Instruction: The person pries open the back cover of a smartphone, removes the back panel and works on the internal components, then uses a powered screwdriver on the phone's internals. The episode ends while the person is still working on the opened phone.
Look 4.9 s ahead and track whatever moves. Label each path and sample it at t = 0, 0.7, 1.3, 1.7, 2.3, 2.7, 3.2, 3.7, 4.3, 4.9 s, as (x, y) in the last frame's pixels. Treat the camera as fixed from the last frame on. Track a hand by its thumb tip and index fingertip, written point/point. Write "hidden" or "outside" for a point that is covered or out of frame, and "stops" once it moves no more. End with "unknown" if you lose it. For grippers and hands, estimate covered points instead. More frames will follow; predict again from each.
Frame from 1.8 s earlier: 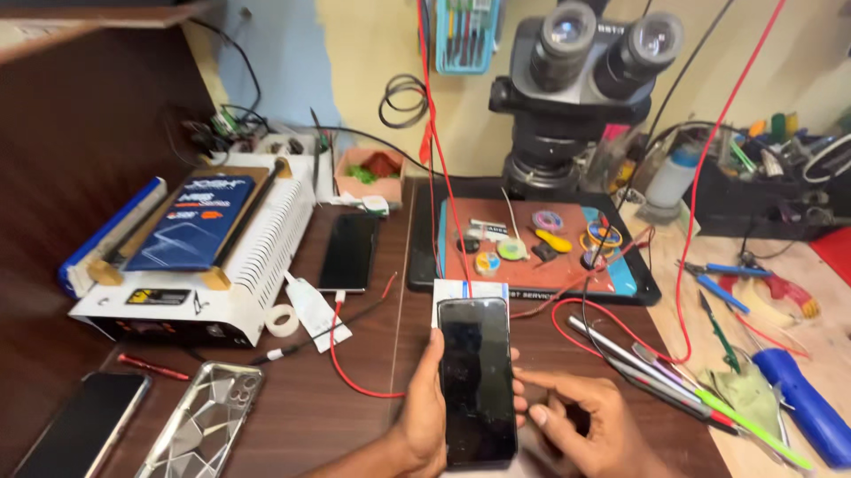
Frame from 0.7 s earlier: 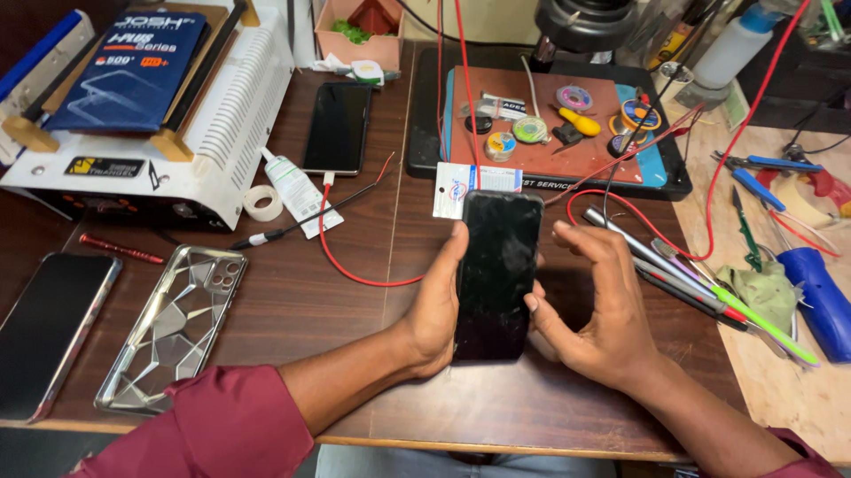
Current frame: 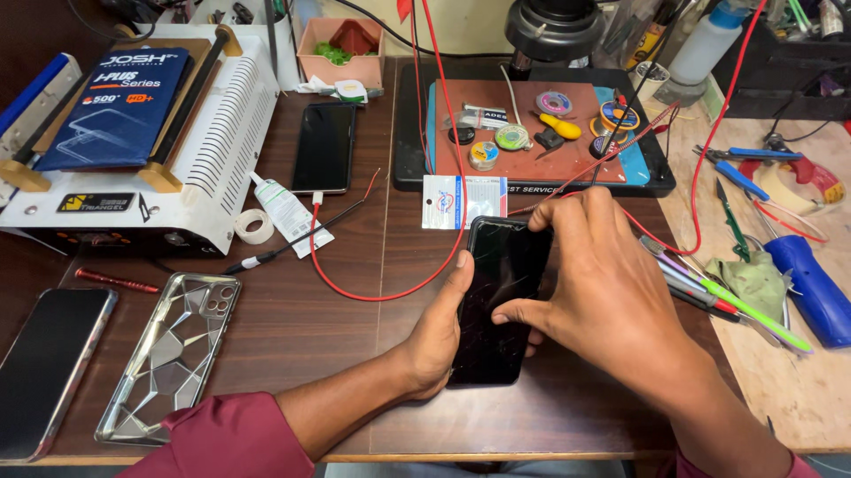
dark blue smartphone: (499, 303) (495, 291) (492, 292) (489, 286) (505, 301) (571, 332) (476, 318) (465, 345) (462, 349) outside
cracked phone display panel: (500, 301) (556, 330) (580, 296) (605, 319) (568, 328) (580, 353) (583, 363) (604, 364) outside outside
left hand: (458, 250)/(538, 291) (453, 246)/(526, 258) (453, 243)/(524, 258) (441, 233)/(528, 267) (517, 260)/(533, 286) (605, 320)/(555, 284) (440, 272)/(510, 288) (413, 304)/(492, 302) (415, 304)/(488, 302) outside
right hand: (506, 319)/(546, 223) (575, 334)/(620, 258) (615, 313)/(629, 267) (650, 282)/(622, 265) (615, 280)/(569, 271) (657, 295)/(580, 270) (653, 310)/(584, 277) (677, 317)/(601, 278) outside outside

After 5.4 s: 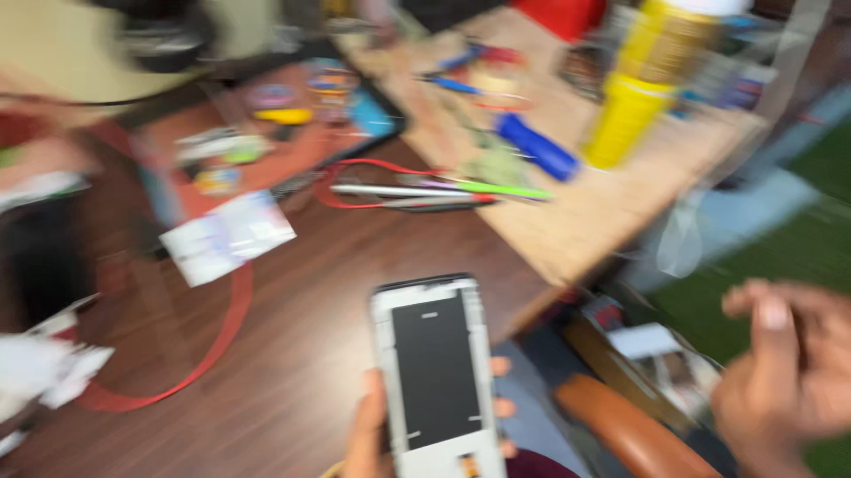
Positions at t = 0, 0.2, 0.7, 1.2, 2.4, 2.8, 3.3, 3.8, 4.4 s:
dark blue smartphone: (439, 392) (406, 398) (354, 410) (345, 392) (311, 387) (338, 363) (333, 414) (347, 432) (280, 427)
lime green brush: (503, 190) (503, 190) (503, 190) (503, 190) (503, 190) (503, 190) (503, 190) (503, 190) (464, 172)
red multimeter probe with lead: (445, 202) (445, 202) (445, 202) (445, 202) (445, 202) (445, 202) (445, 202) (445, 202) (439, 168)
left hand: (360, 372)/(454, 329) (319, 386)/(418, 328) (259, 420)/(366, 346) (258, 396)/(353, 325) (199, 401)/(332, 325) (248, 382)/(291, 325) (212, 424)/(348, 335) (206, 447)/(343, 336) (160, 431)/(279, 334)
right hand: (741, 295)/(814, 276) (590, 346)/(625, 307) (472, 363)/(481, 316) (429, 312)/(419, 290) (417, 312)/(408, 300) (409, 393)/(398, 348) (388, 463)/(357, 455) (390, 443)/(372, 435) (448, 205)/(447, 175)

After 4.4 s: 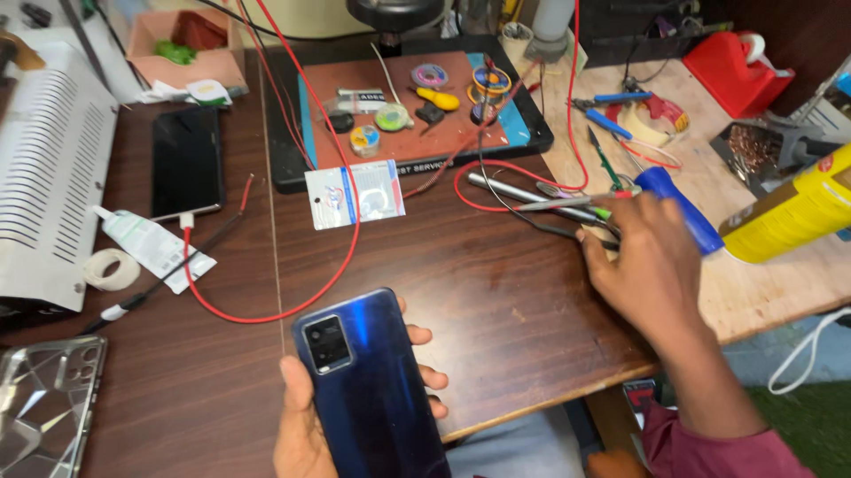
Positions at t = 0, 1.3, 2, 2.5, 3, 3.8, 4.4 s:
dark blue smartphone: (372, 398) (365, 397) (398, 382) (409, 354) (404, 377) stops
thin metal pry tool: hidden hidden (469, 270) (526, 274) (516, 278) (472, 290) (465, 297)
silver electric screwdriver: (529, 198) (552, 226) stops
lime green brush: (602, 212) hidden (646, 252) stops
red multimeter probe with lead: (585, 200) (608, 179) stops
left hand: (274, 359)/(388, 306) (278, 358)/(383, 312) (328, 326)/(419, 299) (338, 296)/(433, 273) (325, 321)/(420, 291) (324, 323)/(420, 293) (327, 324)/(427, 297)
right hand: (575, 239)/(584, 209) (594, 254)/(600, 237) (490, 276)/(494, 265) (529, 276)/(525, 264) (525, 298)/(519, 271) (485, 298)/(477, 285) (459, 302)/(460, 269)

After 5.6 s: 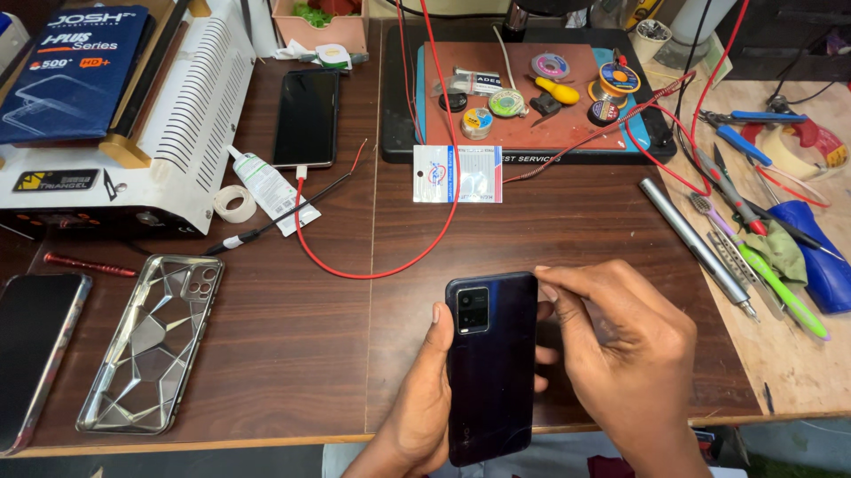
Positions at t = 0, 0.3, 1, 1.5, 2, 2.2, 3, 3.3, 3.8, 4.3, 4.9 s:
dark blue smartphone: (492, 368) (493, 371) (496, 382) (498, 380) (505, 353) (506, 346) (511, 326) (533, 316) (513, 281) (542, 252) (541, 300)
thin metal pry tool: (541, 276) (556, 279) (586, 269) (589, 269) (606, 256) (599, 256) (611, 280) (596, 297) (637, 294) (666, 312) (637, 266)
left hand: (432, 304)/(527, 310) (440, 306)/(530, 311) (437, 306)/(541, 317) (449, 302)/(540, 315) (547, 340)/(555, 319) (547, 337)/(554, 308) (550, 333)/(512, 267) (533, 335)/(531, 276) (540, 295)/(539, 256) (566, 297)/(572, 272) (563, 276)/(555, 246)
right hand: (552, 287)/(548, 267) (562, 292)/(573, 262) (570, 283)/(575, 260) (565, 281)/(565, 260) (591, 272)/(584, 272) (587, 259)/(578, 272) (618, 295)/(609, 284) (622, 311)/(610, 298) (631, 307)/(633, 292) (686, 322)/(685, 303) (618, 274)/(616, 255)

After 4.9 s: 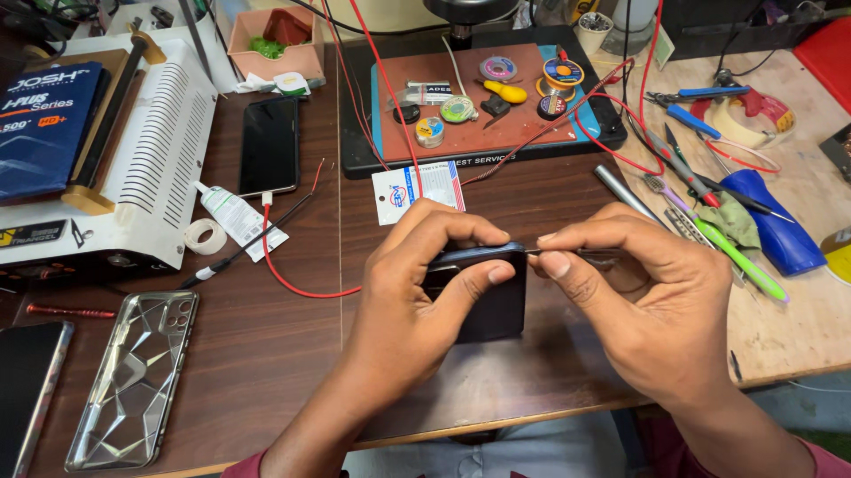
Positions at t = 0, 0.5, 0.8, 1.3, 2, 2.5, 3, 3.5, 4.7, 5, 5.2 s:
dark blue smartphone: (481, 295) (488, 292) (485, 296) (494, 298) (496, 305) (499, 311) (476, 288) (480, 290) (490, 294) stops
thin metal pry tool: (572, 252) (572, 251) (571, 252) (573, 235) (536, 248) (534, 260) (514, 204) hidden (524, 230) stops
left hand: (499, 270)/(488, 242) (520, 274)/(506, 234) (505, 291)/(501, 238) (506, 296)/(513, 236) (500, 285)/(520, 238) (498, 298)/(518, 252) (480, 278)/(504, 202) (485, 286)/(509, 211) (492, 291)/(518, 221) stops
right hand: (555, 262)/(552, 244) (560, 252)/(560, 241) (559, 256)/(558, 245) (553, 251)/(544, 243) (551, 246)/(550, 238) (550, 260)/(547, 250) (527, 209)/(532, 197) (531, 216)/(530, 214) (532, 238)/(546, 241) (533, 231)/(535, 247) (537, 249)/(544, 250)

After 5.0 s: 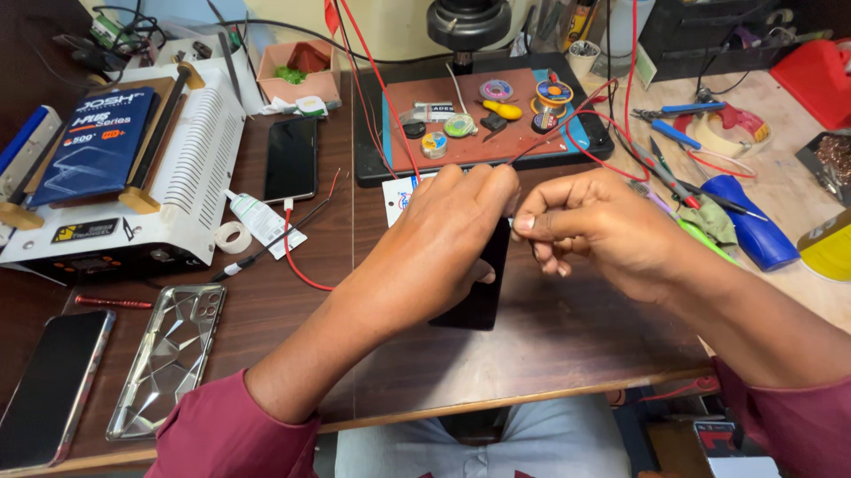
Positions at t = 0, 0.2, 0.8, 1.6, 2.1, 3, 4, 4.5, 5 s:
dark blue smartphone: (483, 274) (485, 275) (484, 275) (487, 274) (482, 272) (477, 281) (466, 278) (473, 260) (472, 324)
thin metal pry tool: (513, 223) (516, 224) (511, 232) (514, 242) (510, 244) (507, 250) (519, 265) (525, 272) hidden
left hand: (486, 274)/(505, 206) (486, 270)/(505, 205) (485, 275)/(506, 203) (479, 275)/(505, 206) (475, 274)/(498, 210) (480, 281)/(499, 216) (474, 256)/(492, 200) (463, 281)/(444, 189) (428, 272)/(508, 296)
right hand: (523, 223)/(525, 238) (526, 238)/(533, 240) (516, 237)/(523, 250) (521, 256)/(531, 255) (517, 255)/(523, 260) (510, 250)/(521, 271) (486, 249)/(504, 209) (516, 234)/(528, 227) (485, 258)/(508, 256)

